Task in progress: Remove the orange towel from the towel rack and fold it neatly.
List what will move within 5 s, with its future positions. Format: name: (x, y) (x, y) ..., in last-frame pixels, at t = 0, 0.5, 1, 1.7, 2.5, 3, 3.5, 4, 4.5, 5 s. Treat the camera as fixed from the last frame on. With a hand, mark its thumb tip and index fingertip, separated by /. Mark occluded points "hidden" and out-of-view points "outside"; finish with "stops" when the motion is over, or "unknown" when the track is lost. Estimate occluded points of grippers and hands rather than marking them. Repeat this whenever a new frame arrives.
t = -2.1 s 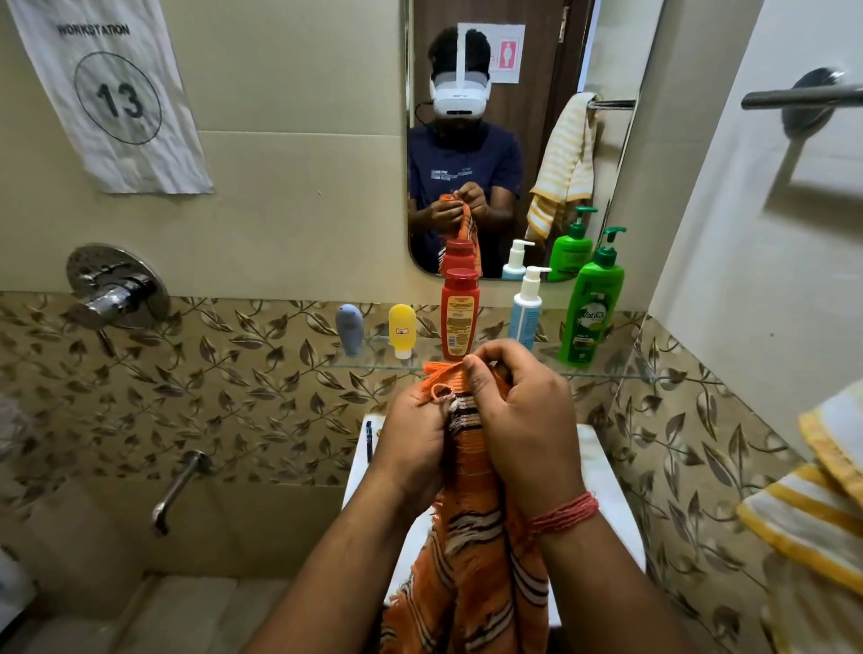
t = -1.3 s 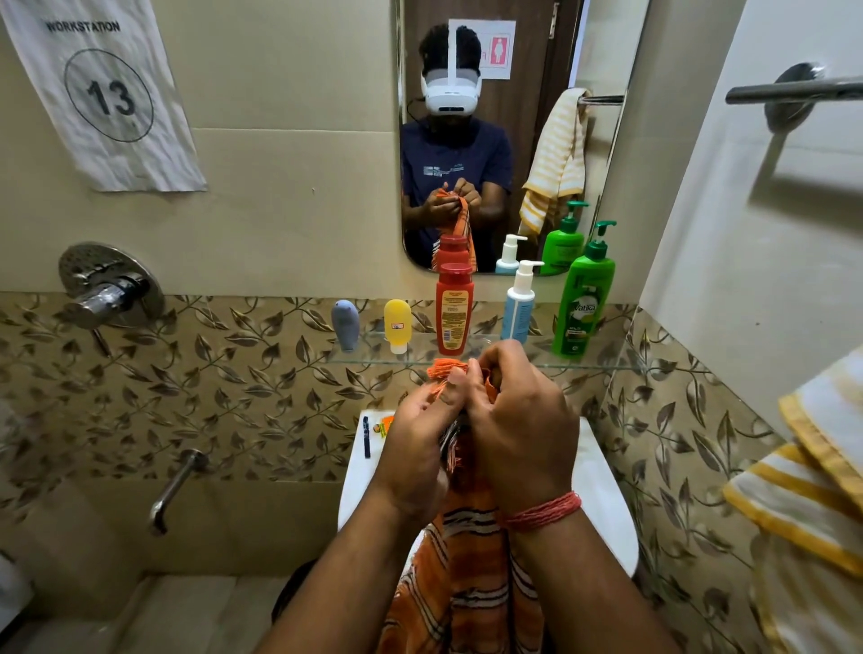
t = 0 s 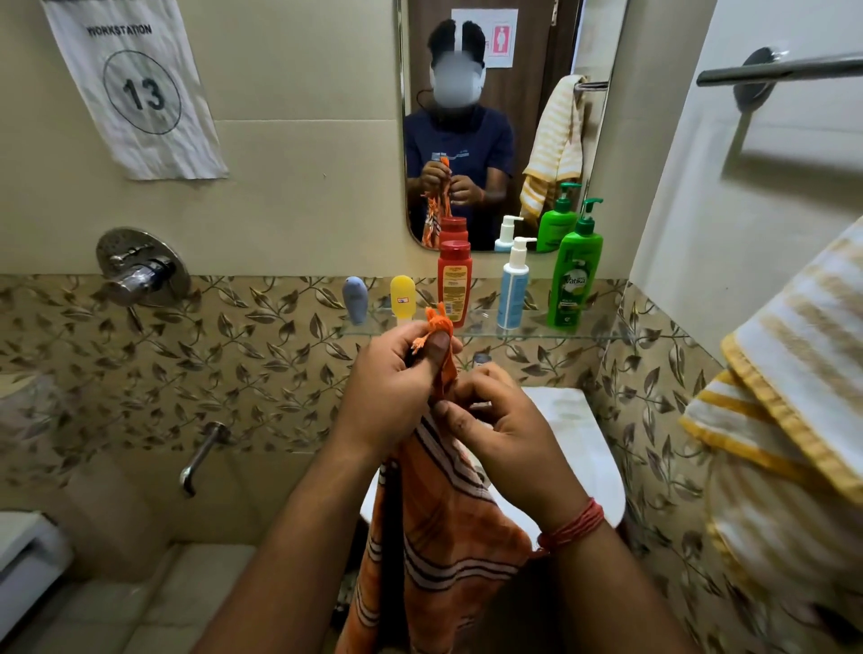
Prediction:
orange plaid towel: (438, 519) (451, 552) (448, 562) (439, 530) (428, 521) (435, 508) (438, 502) (445, 498) (492, 496) (456, 473)
left hand: (443, 328)/(459, 346) (456, 345)/(475, 360) (432, 329)/(452, 343) (391, 300)/(414, 301) (357, 293)/(377, 291) (343, 298)/(364, 301) (326, 296)/(348, 305) (393, 298)/(399, 302) (481, 382)/(480, 387) (395, 319)/(401, 326)
right hand: (438, 404)/(441, 411) (467, 415)/(470, 432) (442, 421)/(454, 441) (444, 475)/(453, 500) (453, 486)/(457, 507) (484, 460)/(490, 490) (510, 449)/(512, 440) (507, 422)/(503, 431) (488, 387)/(491, 389) (502, 401)/(511, 410)

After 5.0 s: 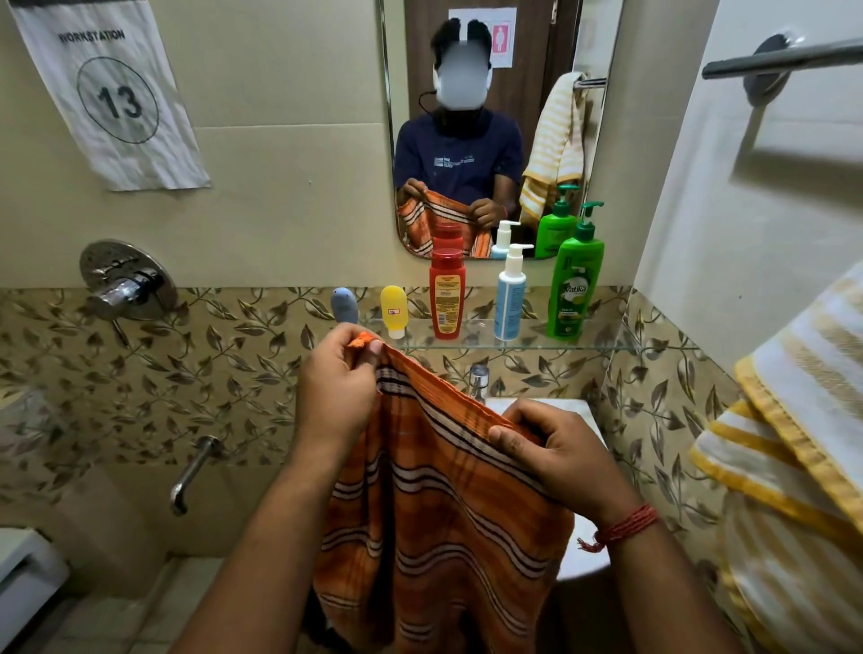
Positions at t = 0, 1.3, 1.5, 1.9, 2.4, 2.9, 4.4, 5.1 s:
orange plaid towel: (438, 512) (430, 509) (430, 507) (428, 505) (440, 519) (487, 522) (407, 487) (424, 487)
left hand: (374, 339)/(380, 347) (324, 326)/(328, 328) (332, 326)/(335, 329) (327, 322)/(330, 323) (412, 355)/(408, 329) (477, 414)/(475, 412) (357, 346)/(359, 352) (361, 350)/(363, 357)
right hand: (490, 429)/(500, 439) (492, 447)/(457, 412) (478, 443)/(459, 401) (491, 428)/(482, 426) (482, 406)/(482, 420) (482, 414)/(486, 422) (509, 442)/(515, 434) (523, 401)/(538, 410)

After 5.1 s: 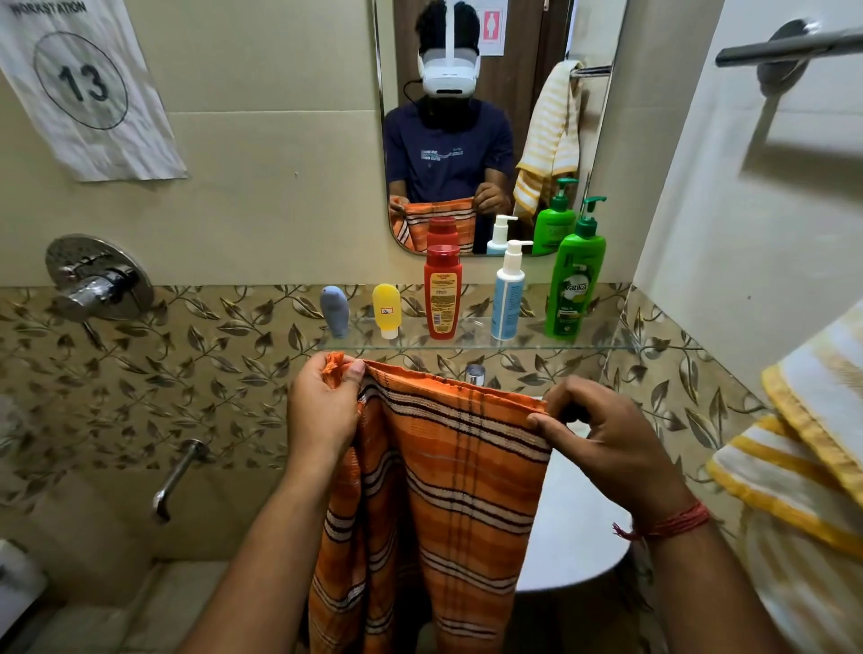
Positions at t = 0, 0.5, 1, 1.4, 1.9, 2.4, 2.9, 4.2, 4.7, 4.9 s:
orange plaid towel: (425, 506) (454, 524) (453, 536) (440, 525) (464, 510) (466, 524) (453, 526) (365, 465) (423, 496) (453, 499)
left hand: (354, 356)/(356, 363) (386, 324)/(391, 338) (434, 321)/(469, 334) (465, 350)/(469, 360) (446, 362)/(456, 375) (468, 376)/(491, 379) (466, 374)/(481, 381) (275, 338)/(279, 319) (253, 370)/(260, 356) (269, 372)/(280, 362)
right hand: (533, 414)/(547, 422) (559, 394)/(549, 379) (462, 414)/(457, 408) (480, 401)/(474, 400) (486, 388)/(483, 387) (477, 375)/(483, 374) (476, 368)/(479, 371) (465, 503)/(454, 499) (541, 400)/(552, 420) (574, 371)/(585, 369)

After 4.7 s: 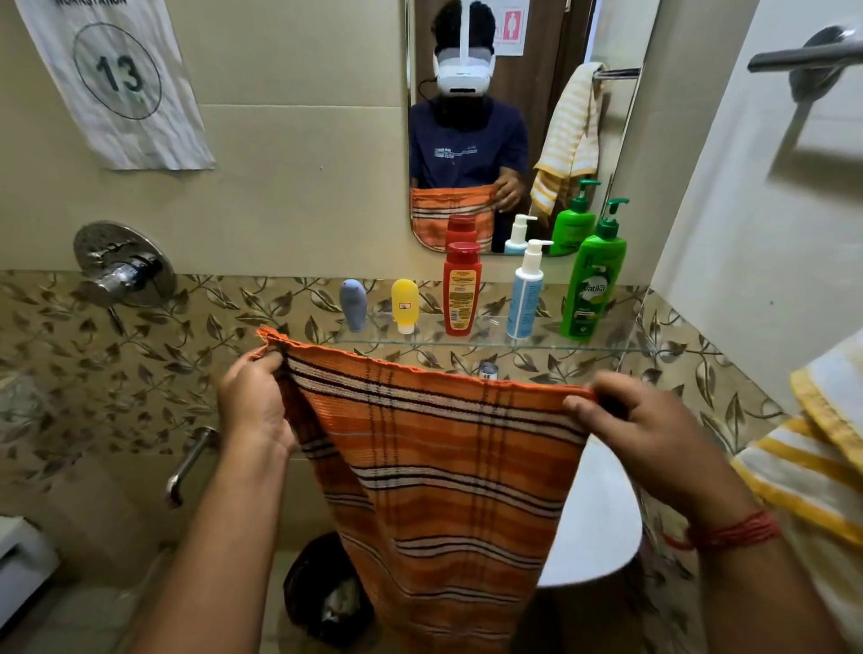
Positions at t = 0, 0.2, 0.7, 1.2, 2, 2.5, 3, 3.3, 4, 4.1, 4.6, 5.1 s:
orange plaid towel: (445, 485) (475, 490) (489, 489) (479, 509) (497, 529) (473, 548) (492, 589) (509, 576) (447, 539) (464, 540) (497, 513) (501, 494)
left hand: (280, 358)/(287, 344) (295, 360)/(306, 351) (317, 349)/(331, 342) (289, 353)/(303, 335) (313, 389)/(346, 385) (364, 379)/(395, 363) (467, 383)/(495, 371) (487, 394)/(504, 379) (405, 362)/(424, 364) (405, 365)/(422, 364) (408, 341)/(425, 336) (416, 311)/(421, 288)
right hand: (565, 396)/(575, 415) (600, 368)/(611, 366) (652, 356)/(662, 337) (666, 354)/(683, 342) (690, 407)/(666, 415) (619, 442)/(601, 428) (503, 391)/(505, 386) (488, 385)/(497, 378) (500, 466)/(498, 437) (510, 451)/(512, 427) (563, 366)/(579, 368) (597, 323)/(614, 290)

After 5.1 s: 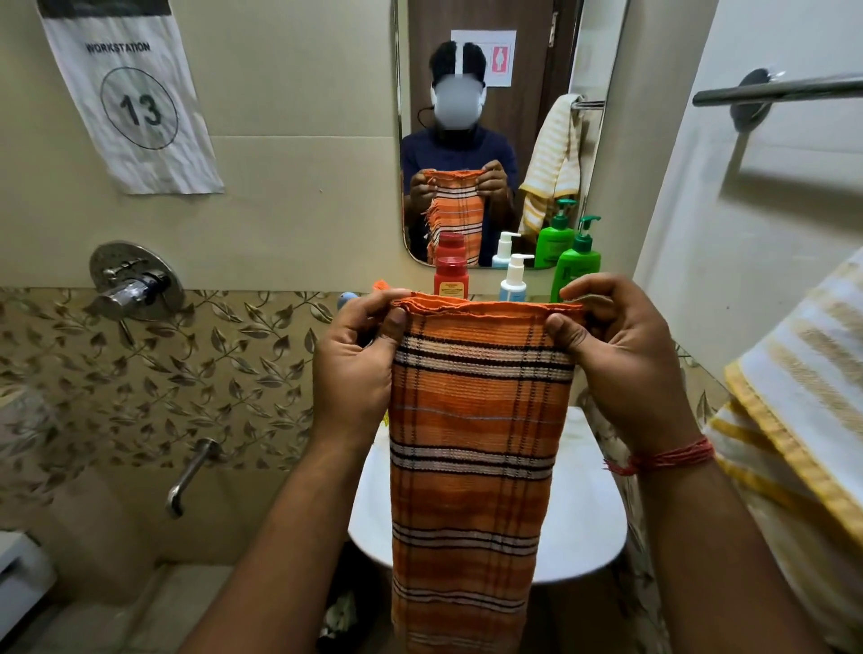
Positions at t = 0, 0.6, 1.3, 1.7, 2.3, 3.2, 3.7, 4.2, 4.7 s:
orange plaid towel: (475, 465) (498, 434) (464, 436) (468, 455) (459, 461) (471, 466) (474, 455) (488, 441) (490, 444)
left hand: (402, 311)/(406, 292) (470, 335)/(470, 311) (445, 339)/(442, 315) (451, 355)/(440, 332) (441, 353)/(407, 335) (429, 402)/(416, 336) (438, 358)/(419, 319) (449, 354)/(442, 335) (433, 367)/(451, 349)
right hand: (552, 317)/(566, 291) (543, 361)/(545, 315) (502, 377)/(505, 337) (518, 388)/(494, 349) (501, 402)/(513, 362) (506, 405)/(510, 349) (527, 384)/(543, 322) (554, 371)/(559, 324) (546, 369)/(545, 356)

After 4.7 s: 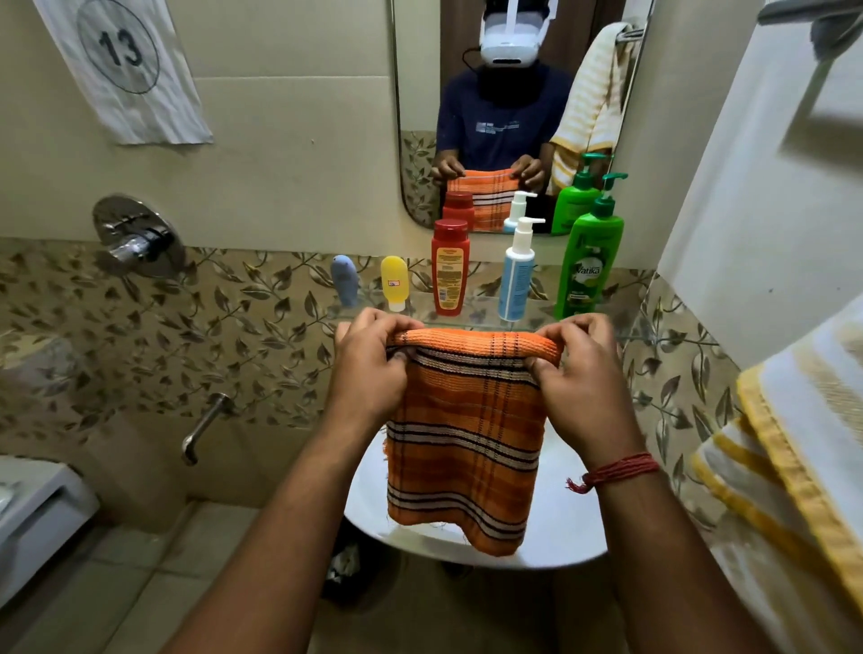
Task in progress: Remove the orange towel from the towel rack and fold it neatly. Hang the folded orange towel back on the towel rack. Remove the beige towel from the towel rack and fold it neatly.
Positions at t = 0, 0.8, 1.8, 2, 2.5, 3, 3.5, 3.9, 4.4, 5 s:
orange plaid towel: (467, 432) (604, 244) (805, 118) (779, 141) (840, 131) (803, 129) (832, 104) (806, 88) stops
beige and white striped towel: (798, 472) (798, 472) (798, 472) (798, 472) (798, 472) (798, 472) (798, 472) (798, 472) outside outside
left hand: (405, 345)/(425, 326) (575, 118)/(590, 81) outside outside outside outside outside outside outside outside
right hand: (531, 354)/(531, 340) (739, 107)/(731, 74) outside (803, 35)/outside (845, 33)/outside (785, 50)/outside outside unknown

